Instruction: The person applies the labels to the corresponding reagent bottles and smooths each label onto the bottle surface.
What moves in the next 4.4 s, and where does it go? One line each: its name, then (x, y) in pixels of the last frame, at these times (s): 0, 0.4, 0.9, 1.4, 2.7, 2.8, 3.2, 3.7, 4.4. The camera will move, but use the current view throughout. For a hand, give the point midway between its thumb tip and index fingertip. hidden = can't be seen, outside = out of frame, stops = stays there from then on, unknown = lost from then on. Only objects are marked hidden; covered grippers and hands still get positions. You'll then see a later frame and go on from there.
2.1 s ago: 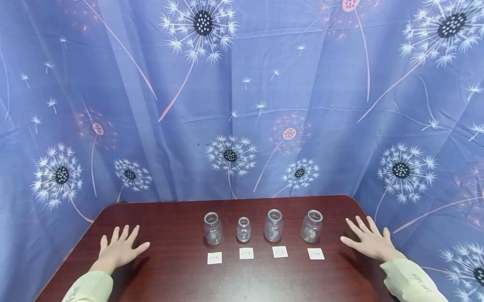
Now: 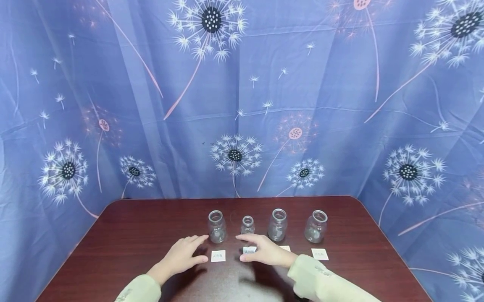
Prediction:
white handwritten label: (219, 256) (219, 256) (219, 256) (219, 256) (219, 256) (219, 256) (219, 250) (219, 244) (216, 245)
left hand: (210, 247) (214, 252) (216, 255) (216, 257) (217, 257) (217, 257) (217, 252) (218, 246) (215, 245)
right hand: (241, 247) (231, 248) (226, 252) (226, 255) (227, 254) (227, 254) (229, 252) (228, 249) (224, 250)

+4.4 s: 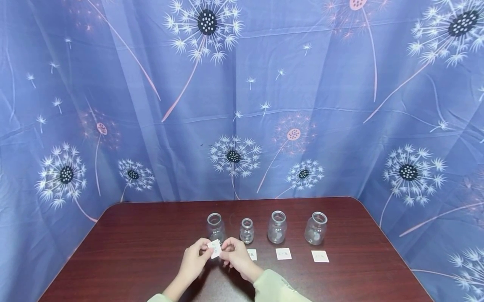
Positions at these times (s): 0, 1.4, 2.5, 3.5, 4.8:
white handwritten label: (215, 248) (219, 256) stops
left hand: (214, 248) (221, 255) stops

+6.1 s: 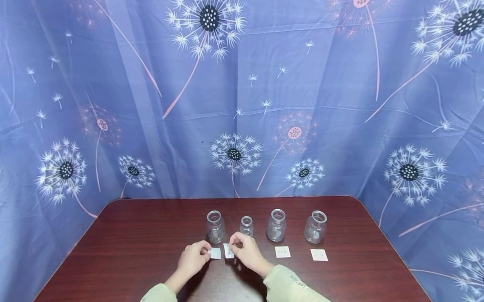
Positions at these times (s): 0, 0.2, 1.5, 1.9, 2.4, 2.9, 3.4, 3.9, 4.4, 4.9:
white handwritten label: (228, 251) (229, 252) (222, 251) (219, 245) (217, 239) stops
left hand: (213, 253) (211, 253) (218, 252) (215, 247) (214, 242) (212, 240) (211, 239) (209, 235) (213, 229) (211, 228)
right hand: (234, 248) (233, 249) (229, 246) (228, 241) (225, 236) (224, 236) (224, 236) (226, 232) (222, 227) (223, 225)

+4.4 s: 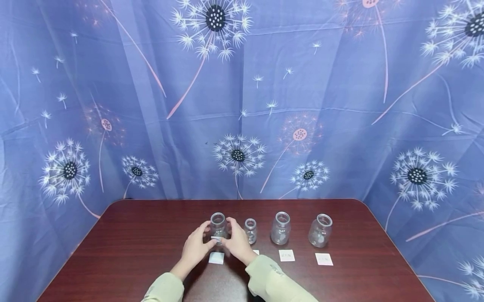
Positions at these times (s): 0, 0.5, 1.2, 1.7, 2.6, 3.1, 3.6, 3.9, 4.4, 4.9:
left hand: (216, 231) (214, 230) (216, 233) (216, 234) (214, 232) (213, 230) (215, 221) (227, 220) (250, 244) (251, 253)
right hand: (225, 229) (226, 228) (227, 230) (227, 231) (227, 229) (226, 227) (229, 223) (235, 226) (254, 247) (257, 253)

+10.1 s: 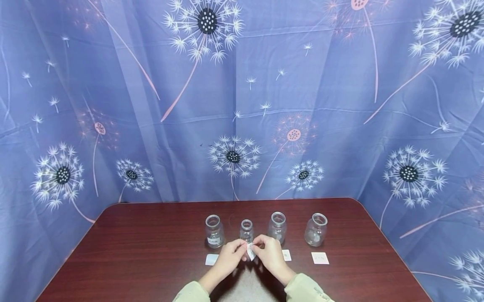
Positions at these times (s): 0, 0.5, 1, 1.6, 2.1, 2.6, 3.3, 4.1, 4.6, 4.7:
white handwritten label: (251, 252) (251, 253) (252, 256) (253, 259) (256, 254) (260, 250) (263, 248) (259, 258) (253, 251) (253, 250)
left hand: (251, 246) (250, 248) (251, 252) (251, 252) (252, 251) (249, 249) (248, 258) (259, 251) (250, 250) (249, 249)
right hand: (255, 247) (257, 250) (259, 253) (260, 255) (262, 252) (267, 247) (268, 246) (261, 254) (263, 248) (263, 249)

